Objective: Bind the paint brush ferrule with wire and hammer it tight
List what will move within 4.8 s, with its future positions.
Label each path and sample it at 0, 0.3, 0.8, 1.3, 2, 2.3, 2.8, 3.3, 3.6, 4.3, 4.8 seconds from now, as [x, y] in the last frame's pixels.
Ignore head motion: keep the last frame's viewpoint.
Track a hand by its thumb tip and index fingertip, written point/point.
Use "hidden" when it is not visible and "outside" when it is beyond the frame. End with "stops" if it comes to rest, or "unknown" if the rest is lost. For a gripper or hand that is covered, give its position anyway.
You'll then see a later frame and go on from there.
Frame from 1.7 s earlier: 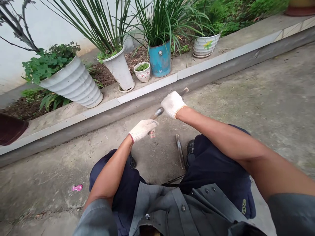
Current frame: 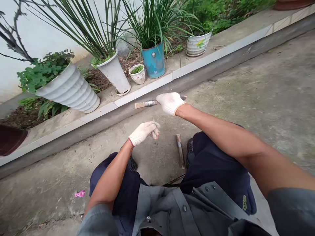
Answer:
wooden stick with thick wire coil: [160, 102] [169, 110] [154, 105] [165, 120] [168, 107] [162, 127] [164, 104] [162, 126] [155, 102] [159, 118] [164, 105]
thin metal wire: [152, 115] [154, 122] [151, 116] [152, 125] [154, 120] [152, 127] [152, 117] [155, 128] [150, 115] [152, 125] [152, 119]
left hand: [158, 126]/[160, 128] [149, 123]/[151, 125] [154, 123]/[155, 127] [147, 123]/[148, 128] [152, 128]/[154, 131] [146, 124]/[147, 128] [154, 127]/[156, 130] [152, 127]/[150, 132] [156, 126]/[158, 129] [152, 124]/[152, 128] [153, 126]/[155, 129]
right hand: [163, 105]/[162, 104] [168, 111]/[168, 112] [160, 111]/[159, 109] [170, 120]/[168, 121] [169, 113]/[168, 111] [169, 126]/[169, 126] [166, 108]/[163, 106] [170, 127]/[169, 125] [162, 108]/[160, 106] [167, 123]/[167, 121] [163, 107]/[163, 108]

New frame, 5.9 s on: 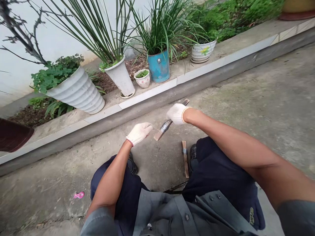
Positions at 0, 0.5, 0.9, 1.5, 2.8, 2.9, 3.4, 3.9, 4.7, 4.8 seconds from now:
wooden stick with thick wire coil: [171, 120] [161, 108] [170, 123] [165, 108] [171, 128] [166, 134] [166, 106] [161, 129] [167, 111] [167, 117]
thin metal wire: [157, 128] [154, 118] [157, 130] [156, 119] [158, 132] [158, 133] [156, 119] [153, 130] [157, 126] [157, 128]
left hand: [152, 127]/[150, 133] [157, 126]/[159, 130] [153, 129]/[151, 135] [157, 127]/[159, 130] [153, 130]/[151, 136] [155, 130]/[153, 135] [160, 128]/[161, 132] [150, 127]/[147, 132] [155, 129]/[156, 133] [154, 130]/[153, 134]
right hand: [175, 122]/[174, 122] [165, 111]/[164, 110] [175, 124]/[173, 125] [166, 111]/[165, 110] [176, 132]/[174, 131] [175, 133]/[172, 133] [168, 111]/[167, 108] [171, 129]/[169, 129] [167, 113]/[168, 113] [169, 118]/[169, 119]

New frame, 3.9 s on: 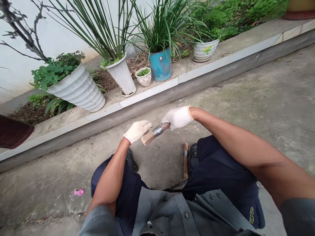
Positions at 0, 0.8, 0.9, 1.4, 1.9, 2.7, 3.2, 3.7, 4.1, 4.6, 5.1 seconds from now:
wooden stick with thick wire coil: [162, 128] [168, 109] [168, 116] [161, 110] [166, 126] [172, 124] [167, 136] [156, 110] [156, 115] [157, 122] [157, 124]
thin metal wire: [154, 128] [158, 125] [158, 127] [155, 120] [154, 129] [157, 131] [158, 137] [153, 120] [157, 128] stops
left hand: [151, 126]/[148, 131] [156, 128]/[157, 132] [155, 128]/[154, 133] [157, 127]/[159, 129] [152, 128]/[151, 132] [154, 132]/[150, 137] [154, 137]/[151, 139] [157, 129]/[158, 134] [154, 130]/[153, 135] [158, 127]/[159, 133] [157, 132]/[156, 138]
right hand: [172, 127]/[170, 128] [168, 111]/[169, 112] [170, 117]/[170, 117] [167, 114]/[165, 112] [168, 127]/[169, 126] [173, 127]/[172, 124] [176, 142]/[179, 136] [156, 118]/[162, 117] unknown

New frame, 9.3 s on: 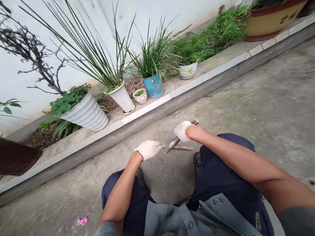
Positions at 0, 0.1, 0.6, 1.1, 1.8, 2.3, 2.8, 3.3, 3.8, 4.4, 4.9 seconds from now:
wooden stick with thick wire coil: [180, 137] [179, 145] [163, 125] [179, 138] [188, 175] [180, 129] [191, 187] [188, 136] [192, 185] [199, 149] [194, 179]
thin metal wire: [165, 146] [168, 146] [161, 133] [169, 150] [178, 166] [166, 145] [184, 170] [182, 153] [183, 171] [180, 163] [185, 172]
left hand: [162, 147]/[160, 151] [164, 146]/[162, 150] [164, 141]/[165, 148] [169, 161]/[169, 156] [174, 165]/[178, 164] [168, 160]/[171, 158] [178, 164]/[181, 164] [184, 171]/[185, 169] [184, 177]/[184, 176] [177, 169]/[174, 168] [184, 174]/[185, 174]
right hand: [183, 142]/[181, 139] [187, 145]/[186, 143] [167, 131]/[170, 129] [182, 140]/[180, 139] [200, 178]/[202, 175] [182, 133]/[183, 132] [209, 188]/[210, 179] [193, 138]/[193, 137] [205, 188]/[209, 181] [205, 154]/[202, 153] [209, 178]/[209, 175]

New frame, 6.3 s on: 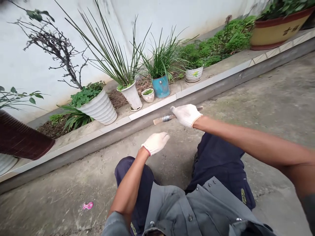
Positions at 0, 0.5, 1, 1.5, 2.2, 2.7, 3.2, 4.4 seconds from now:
wooden stick with thick wire coil: [176, 115] [167, 122] [164, 117] [162, 112] [167, 127] [171, 127] [175, 127] [170, 112]
wooden stick with thin wire coil: [158, 138] [152, 128] [148, 121] hidden hidden [139, 120] [137, 109] [137, 116]
thin metal wire: [167, 127] [163, 126] [165, 123] [160, 117] [163, 125] [164, 128] [168, 126] [167, 121]
left hand: [169, 136]/[167, 141] [164, 125]/[164, 128] [162, 121]/[161, 125] [161, 120]/[161, 125] [161, 125]/[161, 129] [162, 130]/[161, 133] [165, 128]/[167, 130] [166, 126]/[168, 130]
right hand: [177, 116]/[175, 112] [171, 124]/[175, 124] unknown

